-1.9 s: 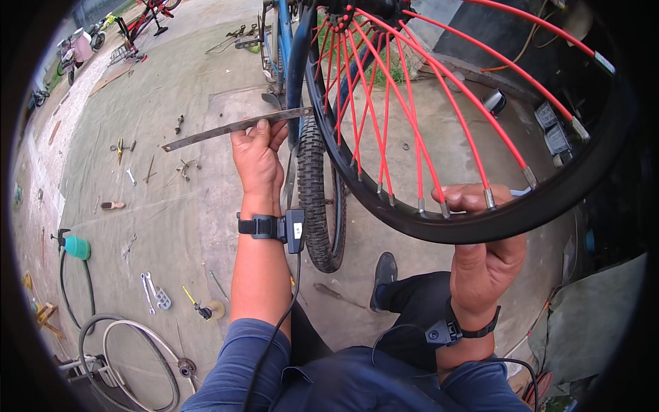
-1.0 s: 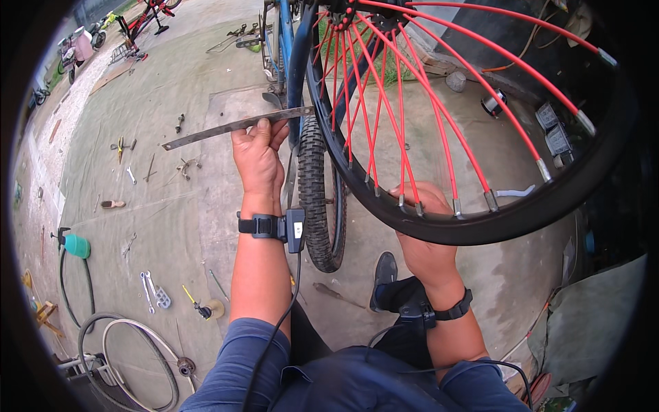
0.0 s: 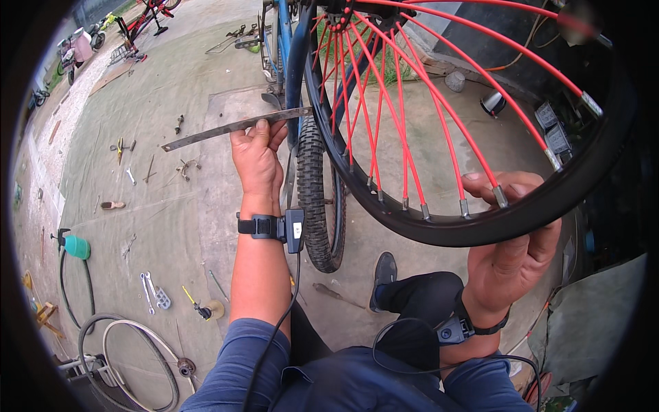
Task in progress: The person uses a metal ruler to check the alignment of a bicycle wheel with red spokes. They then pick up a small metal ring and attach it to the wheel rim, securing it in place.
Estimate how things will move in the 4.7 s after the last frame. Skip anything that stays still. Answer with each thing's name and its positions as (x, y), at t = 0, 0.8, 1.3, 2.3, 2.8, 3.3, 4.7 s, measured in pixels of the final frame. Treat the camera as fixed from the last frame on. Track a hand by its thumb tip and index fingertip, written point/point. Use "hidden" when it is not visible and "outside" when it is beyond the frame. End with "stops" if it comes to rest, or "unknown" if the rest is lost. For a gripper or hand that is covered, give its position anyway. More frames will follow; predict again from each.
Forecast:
right hand: (512, 247)/(507, 184) (392, 216)/(393, 193) (441, 234)/(444, 210) (391, 215)/(397, 195) (455, 252)/(474, 195) (375, 216)/(389, 184) (388, 218)/(400, 191)

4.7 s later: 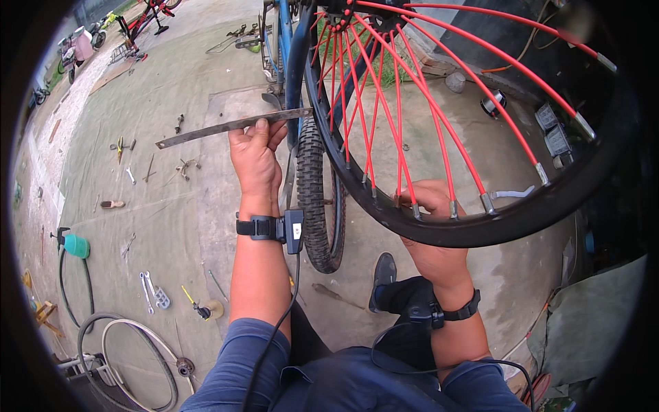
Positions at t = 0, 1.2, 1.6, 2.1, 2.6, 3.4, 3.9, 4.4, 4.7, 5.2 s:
right hand: (389, 219)/(401, 192) (390, 218)/(399, 194) (390, 220)/(400, 195) (375, 213)/(381, 185) (400, 232)/(418, 195) (413, 216)/(416, 206) (393, 228)/(407, 198) (396, 231)/(415, 196) (400, 231)/(419, 196) (398, 236)/(421, 195)

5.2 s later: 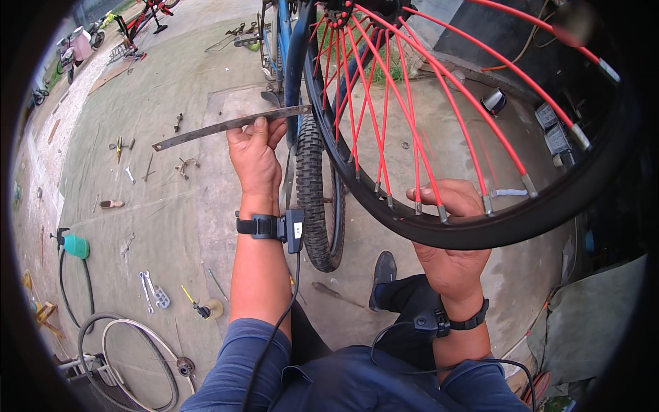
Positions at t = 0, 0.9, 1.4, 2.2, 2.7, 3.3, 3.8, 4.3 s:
right hand: (398, 236)/(421, 195) (399, 233)/(419, 196) (398, 232)/(418, 191) (414, 233)/(427, 209) (400, 252)/(424, 193) (386, 241)/(412, 187) (386, 238)/(404, 199) (396, 222)/(400, 199)

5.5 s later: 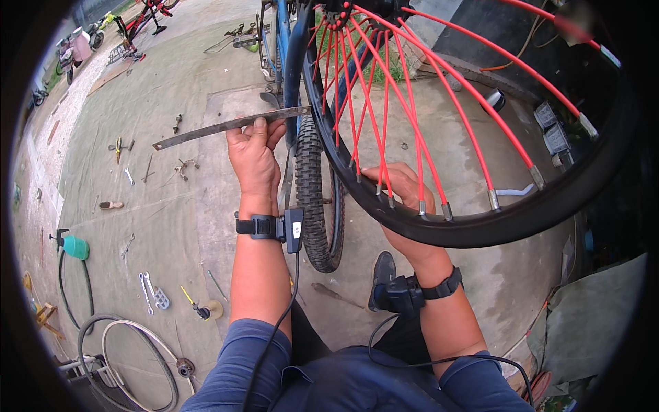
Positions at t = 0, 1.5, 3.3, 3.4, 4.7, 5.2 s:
right hand: (370, 193)/(365, 173) (380, 210)/(382, 187) (375, 215)/(387, 184) (373, 214)/(384, 184) (394, 220)/(413, 188) (383, 212)/(389, 192)

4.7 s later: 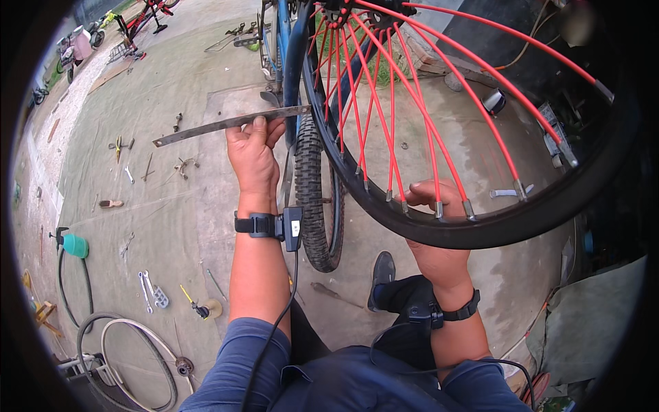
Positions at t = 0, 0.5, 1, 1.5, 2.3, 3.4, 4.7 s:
right hand: (393, 219)/(413, 187) (382, 211)/(388, 191) (395, 218)/(401, 200) (443, 231)/(445, 218) (455, 245)/(464, 185) (413, 236)/(425, 211) (408, 227)/(419, 208)

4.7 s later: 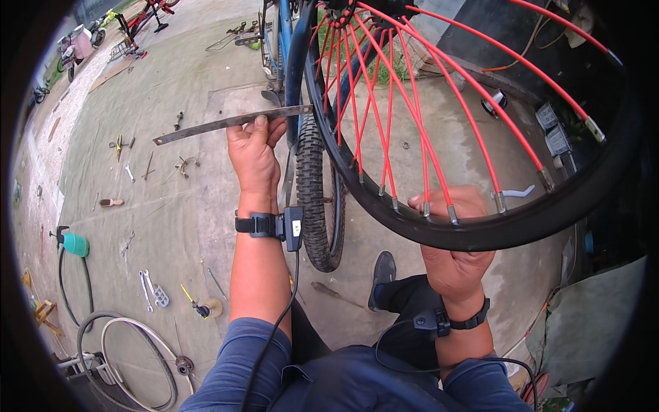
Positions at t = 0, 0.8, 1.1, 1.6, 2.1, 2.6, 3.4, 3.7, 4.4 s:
right hand: (411, 228)/(421, 209) (394, 214)/(400, 195) (392, 213)/(391, 191) (437, 237)/(454, 212) unknown

